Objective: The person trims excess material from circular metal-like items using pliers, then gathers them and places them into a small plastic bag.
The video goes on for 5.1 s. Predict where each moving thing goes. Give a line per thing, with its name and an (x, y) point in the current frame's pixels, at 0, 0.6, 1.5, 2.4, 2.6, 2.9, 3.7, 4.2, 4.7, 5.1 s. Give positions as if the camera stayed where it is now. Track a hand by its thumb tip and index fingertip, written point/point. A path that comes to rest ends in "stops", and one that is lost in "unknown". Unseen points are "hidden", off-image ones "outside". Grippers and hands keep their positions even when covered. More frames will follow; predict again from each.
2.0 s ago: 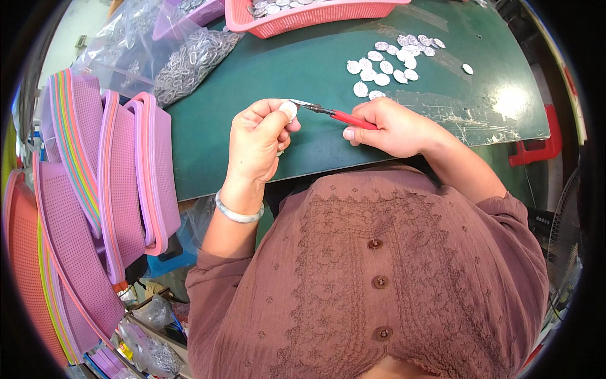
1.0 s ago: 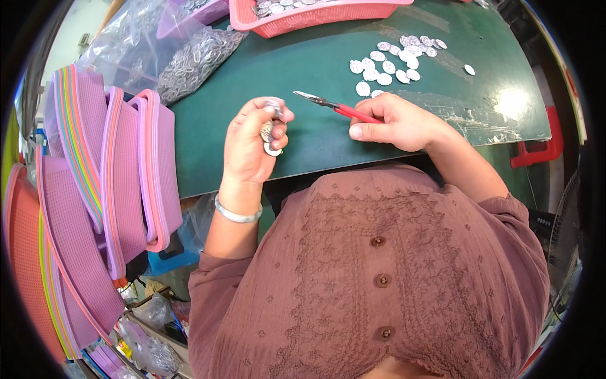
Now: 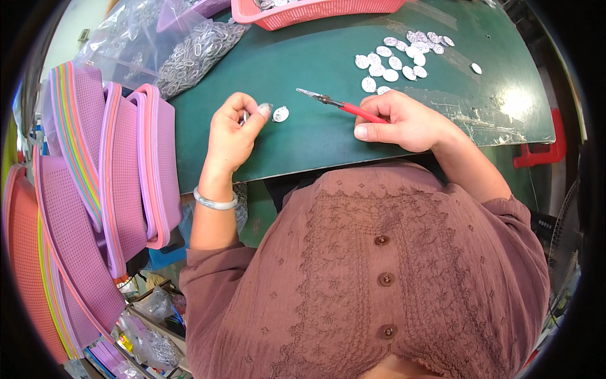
bunch of silver oval medals: (244, 117) (282, 119) (280, 126) (281, 123) (281, 123) (281, 124) (281, 122) (275, 127) (262, 115) (253, 107)
silver oval medal: (266, 109) (299, 87) (296, 93) (297, 93) (297, 95) (296, 96) (290, 90) (281, 91) hidden hidden
silver oval medal: (280, 115) (280, 115) (280, 115) (280, 115) (280, 115) (280, 115) (280, 115) (280, 115) (280, 115) (272, 102)
left hand: (267, 112)/(259, 114) (303, 86)/(301, 83) (301, 90)/(301, 89) (301, 92)/(302, 90) (301, 93)/(302, 91) (301, 93)/(299, 92) (295, 90)/(295, 85) (284, 93)/(284, 88) (266, 108)/(269, 95) (274, 106)/(269, 102)
right hand: (357, 134)/(372, 134) (355, 129)/(363, 124) (353, 127)/(367, 128) (356, 129)/(377, 132) stops

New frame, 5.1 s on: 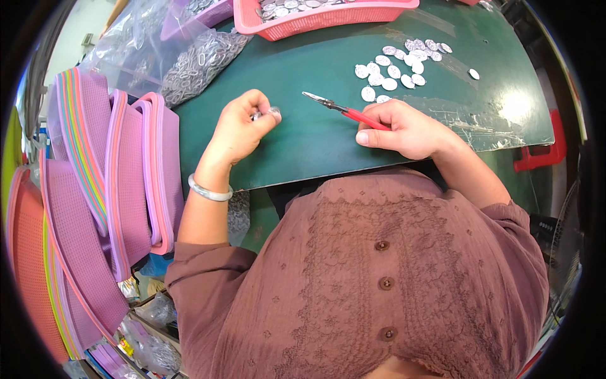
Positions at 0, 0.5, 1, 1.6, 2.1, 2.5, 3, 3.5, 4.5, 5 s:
red-handled pliers: (353, 115) (355, 106) (354, 105) (354, 106) (355, 109) (357, 102) (355, 104) (353, 108) (477, 69) (498, 74)
bunch of silver oval medals: (256, 117) (294, 119) (306, 118) (312, 119) (314, 117) (310, 117) (309, 117) (311, 118) (308, 105) (310, 82)
silver oval medal: (275, 112) (293, 77) (300, 80) (301, 82) (302, 83) (298, 80) (297, 82) (298, 85) (297, 70) (305, 57)
silver oval medal: hidden hidden hidden hidden hidden hidden hidden hidden (320, 118) (324, 98)
left hand: (276, 116)/(271, 112) (292, 79)/(297, 78) (302, 78)/(302, 80) (305, 77)/(306, 74) (306, 79)/(306, 75) (300, 77)/(301, 73) (299, 79)/(302, 75) (301, 81)/(303, 76) (298, 69)/(297, 60) (292, 47)/(311, 55)
right hand: (359, 140)/(375, 141) (355, 132)/(365, 128) (354, 129)/(367, 130) (352, 127)/(368, 132) (352, 127)/(367, 140) (355, 124)/(370, 134) (355, 125)/(370, 128) (351, 127)/(365, 137) (470, 75)/(476, 75) (490, 68)/(503, 61)

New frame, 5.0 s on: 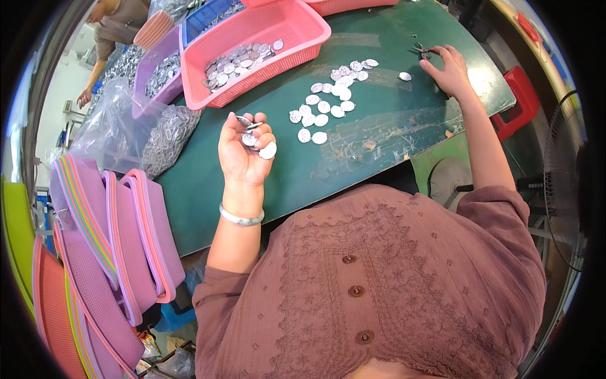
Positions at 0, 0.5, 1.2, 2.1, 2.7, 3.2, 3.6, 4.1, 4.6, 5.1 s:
bunch of silver oval medals: (253, 139) (269, 110) (265, 125) (273, 126) (272, 128) (274, 131) (273, 131) (274, 132) (271, 128) (272, 127)
silver oval medal: (268, 150) (285, 121) (278, 103) (281, 107) (289, 98) (292, 101) (286, 89) (278, 72) (269, 54) hidden
left hand: (232, 114)/(248, 117) (252, 90)/(263, 92) (252, 108)/(265, 99) (258, 111)/(281, 98) (269, 111)/(279, 105) (269, 113)/(283, 105) (271, 113)/(285, 104) (275, 113)/(275, 106) (254, 108)/(277, 99) (252, 106)/(275, 93)
right hand: (425, 61)/(436, 47) (291, 133)/(292, 115) (284, 103)/(279, 96) (290, 108)/(288, 103) (292, 96)/(287, 92) (287, 112)/(280, 105) (288, 105)/(285, 104) (285, 110)/(280, 109) (272, 54)/(269, 52) (285, 116)/(287, 109)

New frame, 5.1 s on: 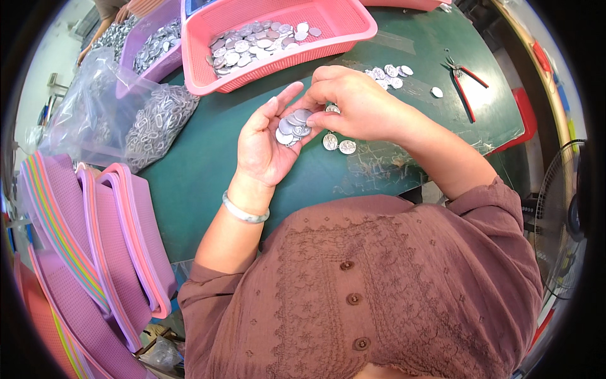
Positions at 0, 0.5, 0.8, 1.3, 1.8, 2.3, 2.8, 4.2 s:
right hand: (315, 118)/(316, 109) (316, 97)/(315, 100) (311, 118)/(313, 108) (309, 111)/(312, 107) (313, 97)/(314, 100) (312, 93)/(309, 98) (313, 95)/(312, 88) (316, 114)/(315, 107)

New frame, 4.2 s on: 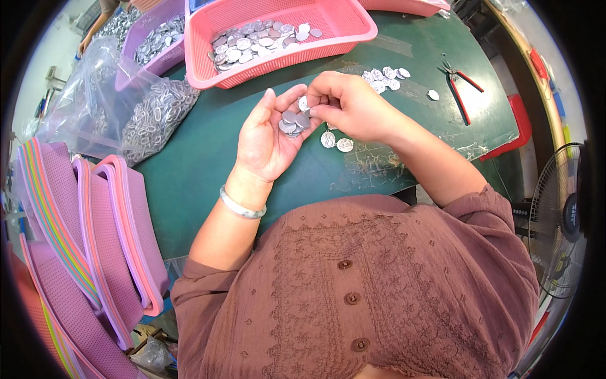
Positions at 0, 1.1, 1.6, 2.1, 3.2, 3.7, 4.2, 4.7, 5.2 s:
left hand: (271, 89)/(305, 88) (295, 105)/(294, 106) (287, 104)/(300, 99) (268, 94)/(295, 89) (262, 92)/(300, 85) (263, 92)/(299, 85) (262, 89)/(300, 85) (260, 88)/(302, 84) (261, 86)/(305, 84)
right hand: (316, 112)/(315, 105) (313, 103)/(306, 100) (314, 102)/(308, 96) (314, 116)/(312, 108) (308, 116)/(312, 99) (313, 105)/(314, 99) (303, 116)/(311, 108) (302, 117)/(310, 105) (310, 105)/(314, 94)

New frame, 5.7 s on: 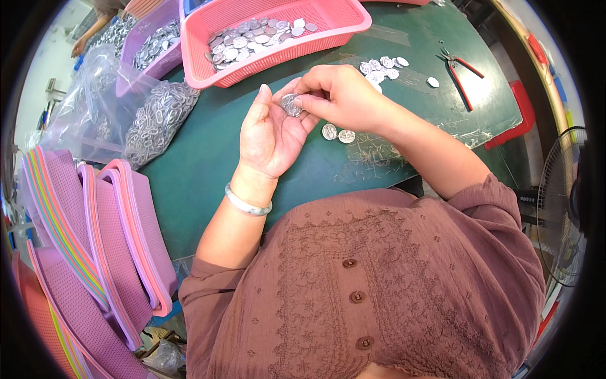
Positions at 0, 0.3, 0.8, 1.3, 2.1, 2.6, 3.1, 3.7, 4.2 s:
bunch of silver oval medals: (293, 105) (296, 104) (299, 109) (261, 64) hidden hidden hidden hidden hidden
left hand: (265, 81)/(312, 77) (275, 85)/(310, 81) (279, 90)/(306, 89) (250, 43)/(267, 39) (257, 65)/(248, 52) (243, 88)/(233, 68) (248, 87)/(238, 64) (245, 91)/(237, 65) outside
right hand: (300, 102)/(300, 97) (300, 98)/(305, 95) (320, 78)/(324, 82) (386, 91)/(388, 90) outside outside outside outside outside

